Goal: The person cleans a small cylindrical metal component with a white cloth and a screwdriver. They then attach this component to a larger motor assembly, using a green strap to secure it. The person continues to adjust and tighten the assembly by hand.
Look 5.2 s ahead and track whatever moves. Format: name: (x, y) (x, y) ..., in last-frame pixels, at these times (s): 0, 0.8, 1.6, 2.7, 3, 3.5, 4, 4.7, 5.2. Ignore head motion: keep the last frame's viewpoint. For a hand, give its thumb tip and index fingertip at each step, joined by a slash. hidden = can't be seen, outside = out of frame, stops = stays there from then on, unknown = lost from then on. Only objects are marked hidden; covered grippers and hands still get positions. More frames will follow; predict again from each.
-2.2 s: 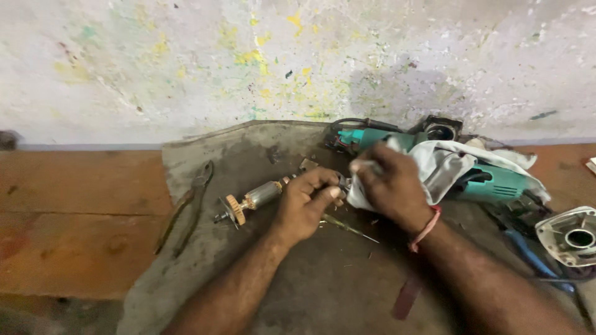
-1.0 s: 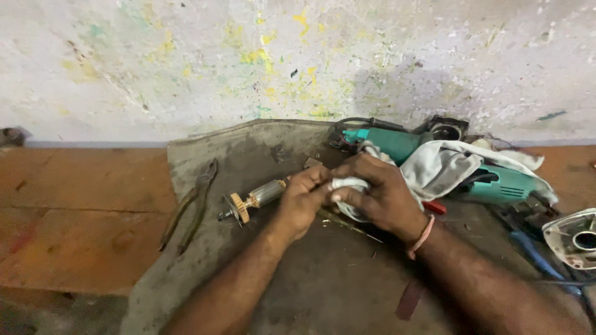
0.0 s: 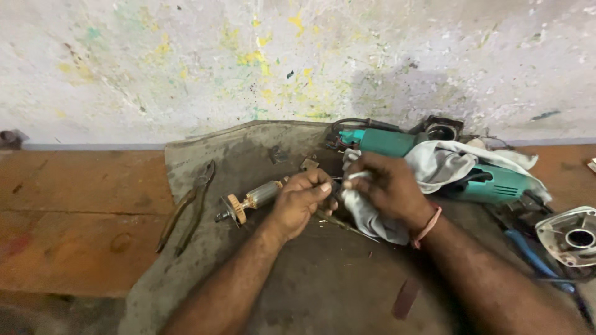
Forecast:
white cloth: (430, 169) (377, 198) (396, 167) (417, 169) stops
small black cylindrical cap: (335, 186) (323, 189) (305, 173) hidden hidden hidden hidden (332, 182) (333, 181)
left hand: (326, 185)/(330, 189) (341, 199)/(339, 161) (319, 173)/(318, 161) (326, 185)/(331, 166) (331, 188)/(337, 168) (333, 189)/(340, 170) (330, 180)/(334, 196) (331, 192)/(335, 172) (331, 186)/(336, 182)
right hand: (349, 183)/(350, 176) (366, 167)/(370, 152) (420, 128)/(421, 147) (336, 210)/(335, 177) (338, 197)/(334, 179) (340, 197)/(337, 185) (349, 206)/(341, 196) (342, 186)/(334, 183) (342, 201)/(337, 190)

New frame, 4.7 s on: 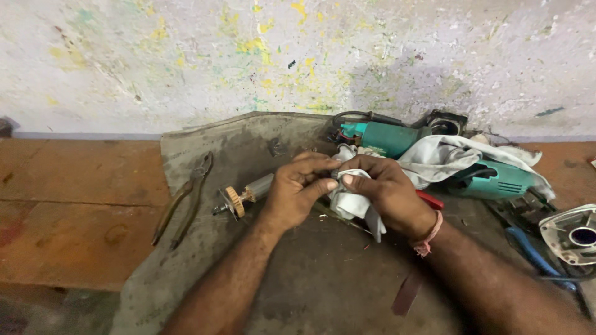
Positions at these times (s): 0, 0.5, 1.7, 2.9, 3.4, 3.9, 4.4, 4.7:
left hand: (334, 184)/(338, 164) (334, 178)/(338, 175) (332, 180)/(335, 162) (335, 170)/(332, 192) (334, 177)/(339, 166) (335, 183)/(340, 164) (336, 185)/(337, 166) (339, 188)/(342, 166)
right hand: (345, 178)/(336, 176) (345, 194)/(340, 183) (342, 186)/(340, 179) (348, 199)/(338, 192) (347, 188)/(343, 179) (365, 177)/(371, 168) (348, 189)/(344, 177) (350, 178)/(342, 181)

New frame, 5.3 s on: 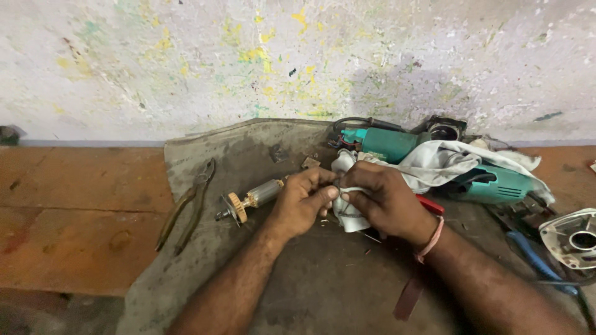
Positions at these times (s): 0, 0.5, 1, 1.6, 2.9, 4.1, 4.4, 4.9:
white cloth: (426, 167) (427, 167) (428, 165) (426, 165) (426, 165) (425, 165) (427, 168) (425, 147)
left hand: (336, 190)/(340, 182) (330, 181)/(334, 177) (332, 188)/(336, 171) (332, 185)/(335, 169) (334, 181)/(337, 173) (332, 185)/(339, 174) (333, 182)/(334, 189) (320, 167)/(330, 184)
right hand: (346, 198)/(345, 189) (345, 196)/(339, 188) (345, 189)/(346, 180) (340, 191)/(336, 188) (345, 190)/(342, 183) (342, 196)/(339, 191) (346, 201)/(340, 194) (477, 114)/(472, 112)

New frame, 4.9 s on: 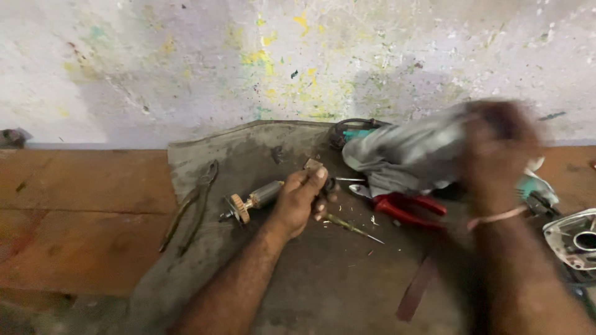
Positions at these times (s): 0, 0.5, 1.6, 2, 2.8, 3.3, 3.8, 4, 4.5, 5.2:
white cloth: (424, 151) (450, 156) stops
small black cylindrical cap: (329, 185) (335, 184) (359, 173) (351, 171) (347, 173) (345, 173) (345, 171) (345, 171) (344, 177) (343, 177)
motor armature with fan: (264, 195) (264, 195) (307, 187) (307, 185) (310, 187) stops
left hand: (321, 170)/(331, 187) (326, 183)/(331, 164) (312, 200)/(312, 167) (315, 196)/(310, 165) (316, 199)/(315, 167) stops
right hand: (474, 118)/(469, 117) (336, 199)/(331, 174) (363, 172)/(357, 152) (359, 180)/(351, 162) (355, 182)/(352, 166) (354, 179)/(353, 163) (352, 177)/(352, 162) (352, 176)/(350, 163) (351, 187)/(347, 174) (367, 163)/(363, 148)

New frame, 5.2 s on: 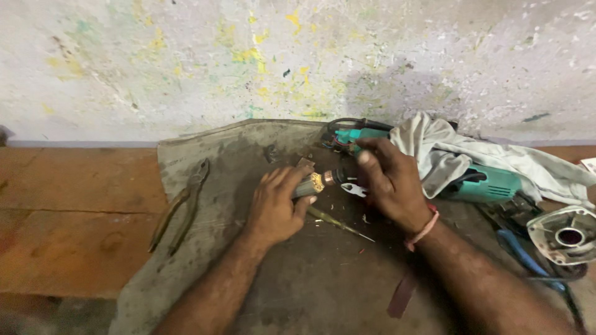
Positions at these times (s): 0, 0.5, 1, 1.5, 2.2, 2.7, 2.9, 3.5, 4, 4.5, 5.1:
small black cylindrical cap: (339, 175) (341, 176) (339, 174) (341, 175) (342, 175) (342, 175) (338, 174) (342, 177) (342, 177) (341, 178) (345, 187)
right hand: (363, 160)/(360, 146) (362, 161)/(360, 146) (365, 160)/(360, 154) (365, 159)/(365, 159) (346, 185)/(349, 172) (358, 166)/(357, 163) (366, 162)/(366, 147) (342, 189)/(344, 174) (355, 169)/(352, 164) (340, 197)/(342, 166) (347, 200)/(347, 182)

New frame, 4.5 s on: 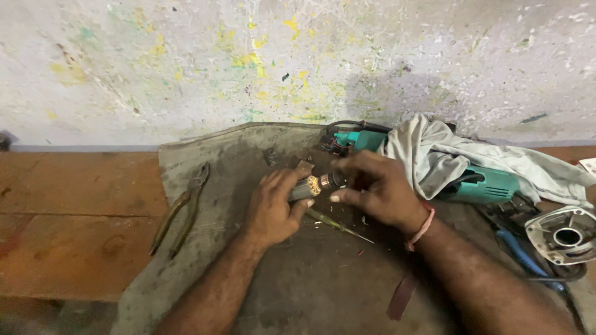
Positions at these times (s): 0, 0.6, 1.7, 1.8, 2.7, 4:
white cloth: (440, 154) (440, 154) (423, 155) (419, 151) (428, 163) (425, 164)
small black cylindrical cap: (336, 179) (340, 188) (339, 214) (339, 214) hidden hidden
left hand: (308, 200)/(307, 170) (308, 207)/(310, 177) (315, 199)/(306, 167) (318, 196)/(306, 164) (321, 202)/(309, 166) (335, 197)/(320, 184)
right hand: (335, 198)/(337, 167) (343, 201)/(342, 183) (412, 142)/(428, 145) (411, 146)/(421, 149) (333, 194)/(329, 172) (338, 184)/(337, 180)

